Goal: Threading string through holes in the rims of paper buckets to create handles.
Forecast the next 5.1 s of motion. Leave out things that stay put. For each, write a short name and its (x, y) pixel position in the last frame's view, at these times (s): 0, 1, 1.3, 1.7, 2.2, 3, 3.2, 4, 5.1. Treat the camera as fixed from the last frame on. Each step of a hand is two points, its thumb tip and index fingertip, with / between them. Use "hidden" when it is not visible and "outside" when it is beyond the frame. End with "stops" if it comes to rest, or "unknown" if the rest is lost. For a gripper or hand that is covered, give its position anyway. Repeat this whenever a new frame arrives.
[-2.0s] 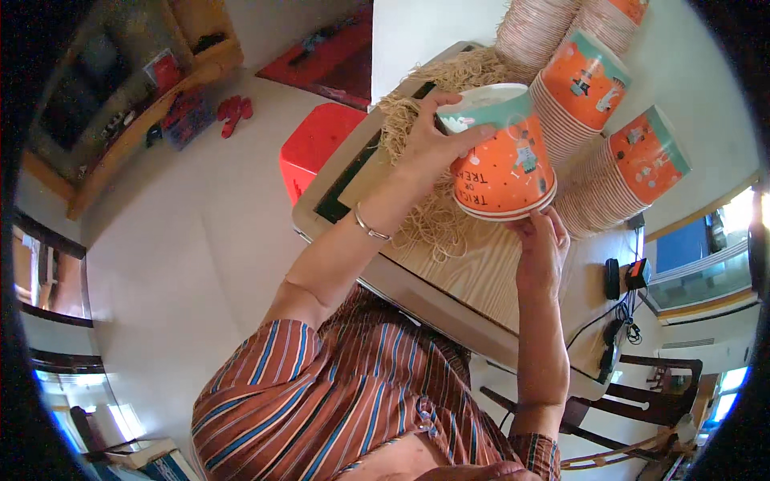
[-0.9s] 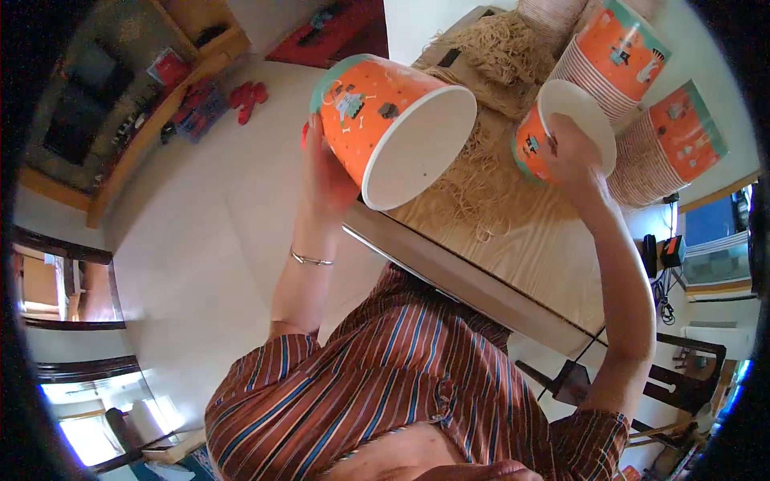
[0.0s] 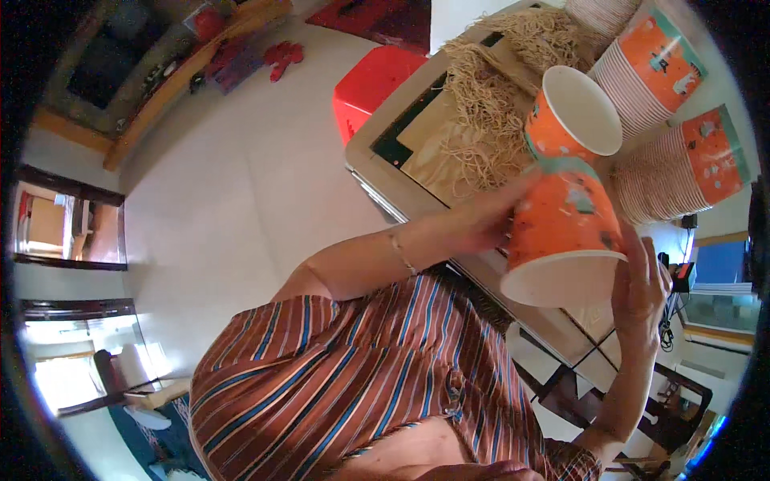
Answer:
orange Halloween paper bucket: (563, 234) (610, 251) stops
piece of tan twine: hidden hidden (475, 175) (492, 140) (565, 116) (588, 193) (600, 188) (593, 252) (620, 265)
left hand: (531, 169)/(554, 192) (459, 190)/(463, 176) (464, 183)/(469, 175) (485, 139)/(484, 134) (562, 91)/(557, 92) (557, 146)/(562, 140) (539, 165)/(542, 158) (575, 235)/(574, 224) (604, 206)/(592, 212)
right hand: (629, 256)/(631, 222) (656, 271)/(667, 255) (564, 264)/(566, 252) (538, 166)/(540, 152) (575, 137)/(575, 126) (651, 185)/(644, 174) (668, 245)/(660, 242) (630, 285)/(651, 253) (615, 285)/(620, 285)

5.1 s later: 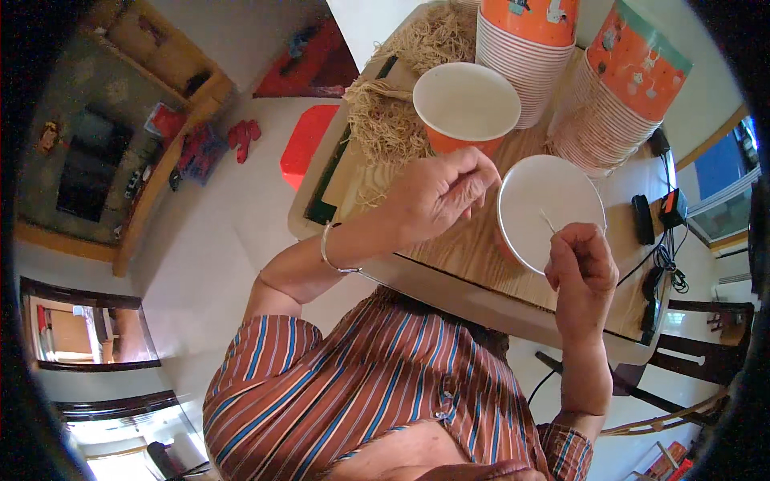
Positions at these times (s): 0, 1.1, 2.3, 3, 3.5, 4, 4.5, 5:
piece of tan twine: (549, 224) (539, 228) (534, 210) (536, 208) (529, 213) (521, 219) (514, 219) (512, 216)
left hand: (492, 178)/(492, 188) (536, 220)/(518, 233) (519, 212)/(521, 204) (524, 213)/(531, 203) (502, 219)/(524, 208) (485, 203)/(497, 193) (480, 226)/(488, 207) (483, 230)/(491, 211)
right hand: (552, 244)/(557, 243) (544, 243)/(546, 239) (547, 216)/(547, 216) (546, 217)/(547, 209) (537, 212)/(535, 217) (528, 218)/(531, 223) (524, 217)/(523, 226) (523, 215)/(521, 226)

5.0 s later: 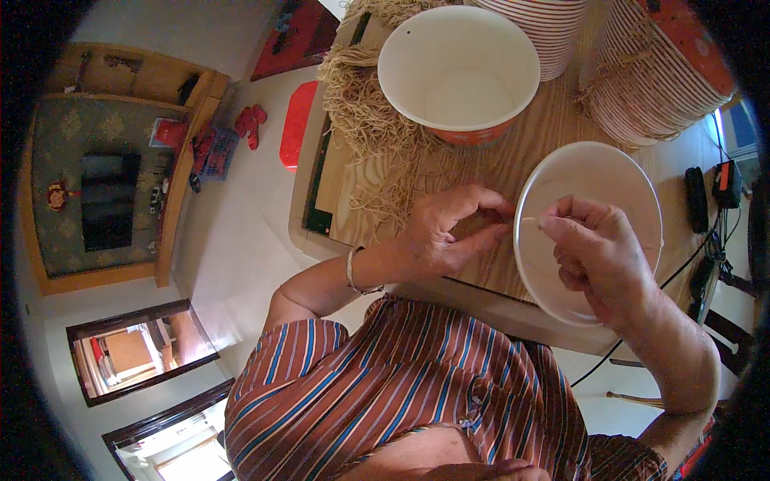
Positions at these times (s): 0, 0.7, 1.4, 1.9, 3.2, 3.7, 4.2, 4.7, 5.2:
piece of tan twine: (535, 220) (543, 229) (544, 232) (543, 224) (542, 221) (541, 224) (537, 232) (526, 235) (520, 234)
left hand: (500, 234)/(509, 209) (497, 208)/(511, 188) (528, 232)/(536, 220) (529, 229)/(535, 217) (535, 231)/(532, 221) (527, 231)/(536, 224) (503, 212)/(518, 199) (492, 232)/(499, 215) (492, 240)/(499, 218)
right hand: (550, 220)/(547, 232) (558, 228)/(559, 235) (557, 238)/(555, 232) (544, 239)/(547, 211) (548, 238)/(549, 241) (554, 229)/(551, 235) (550, 232)/(550, 241) (534, 235)/(534, 242) (529, 239)/(526, 244)

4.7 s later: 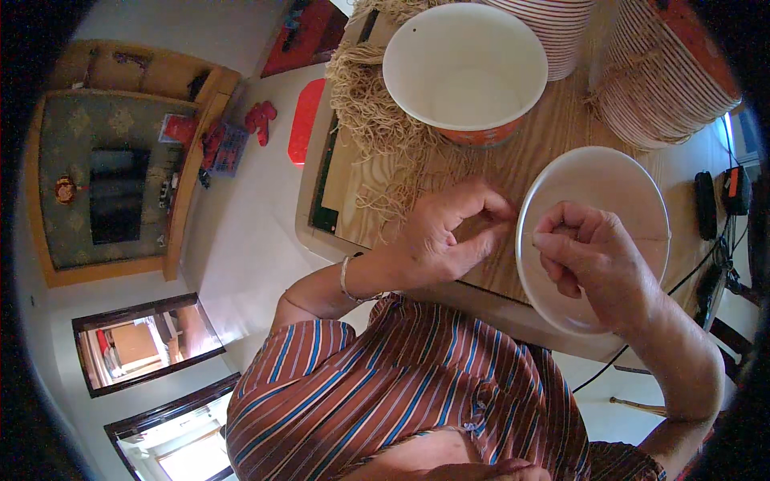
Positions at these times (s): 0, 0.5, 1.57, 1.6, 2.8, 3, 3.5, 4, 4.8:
orange Halloween paper bucket: (591, 238) (591, 238) (591, 238) (591, 238) (586, 225) (581, 224) (576, 241) (584, 237) (575, 238)
piece of tan twine: (533, 238) (527, 237) (512, 209) (507, 205) (602, 192) (585, 181) (552, 217) (554, 222) (533, 225)
left hand: (499, 235)/(506, 217) (499, 242)/(506, 221) (471, 208)/(477, 196) (468, 204)/(473, 190) (584, 188)/(592, 179) (579, 184)/(589, 178) (523, 243)/(533, 245) (515, 252)/(531, 249) (511, 244)/(526, 213)
right hand: (540, 239)/(540, 245) (535, 243)/(533, 247) (541, 236)/(540, 241) (542, 237)/(542, 242) (573, 225)/(562, 185) (554, 211)/(563, 207) (558, 199)/(557, 222) (553, 200)/(551, 230) (543, 206)/(535, 232)

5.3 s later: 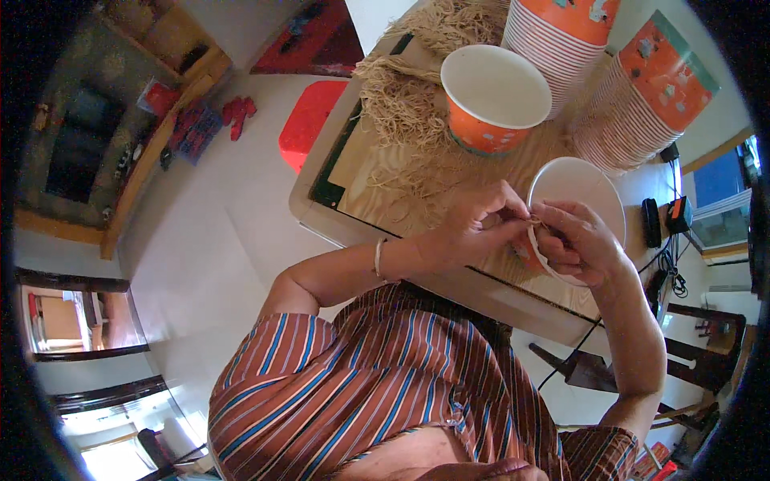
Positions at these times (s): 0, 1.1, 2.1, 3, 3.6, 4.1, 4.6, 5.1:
piece of tan twine: (533, 221) (531, 215) (532, 215) (533, 219) (533, 217) (538, 213) (546, 209) (546, 207)
left hand: (524, 231)/(524, 218) (523, 220)/(517, 224) (521, 226)/(522, 217) (520, 229)/(525, 215) (515, 221)/(521, 212) (530, 211)/(530, 206) (535, 205)/(541, 208) (534, 209)/(540, 210)
right hand: (544, 202)/(545, 227) (541, 210)/(540, 226) (536, 219)/(536, 215) (537, 226)/(540, 231) (543, 221)/(544, 223) (540, 225)/(540, 222) (547, 218)/(546, 208) (545, 215)/(548, 205)

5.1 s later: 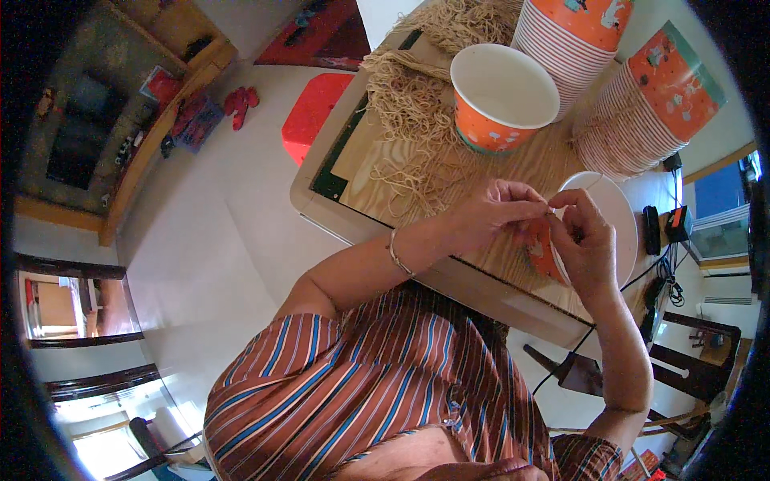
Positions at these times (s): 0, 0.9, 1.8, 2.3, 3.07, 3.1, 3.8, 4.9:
orange Halloween paper bucket: (582, 232) (589, 243) (591, 243) stops
piece of tan twine: (551, 209) (557, 218) (563, 216) (567, 214) (573, 216) (574, 217) (572, 227) (571, 230)
left hand: (539, 210)/(545, 212) (544, 223)/(547, 222) (554, 222)/(557, 219) (561, 225)/(560, 222) (562, 226)/(563, 209) (563, 225)/(566, 207) (557, 225)/(562, 226) (566, 229)/(566, 227)
right hand: (550, 216)/(553, 207) (558, 221)/(564, 225) (570, 232)/(566, 211) (575, 231)/(571, 217) (575, 220)/(577, 221) (576, 216)/(576, 217) (583, 220)/(579, 225) (581, 230)/(580, 225)

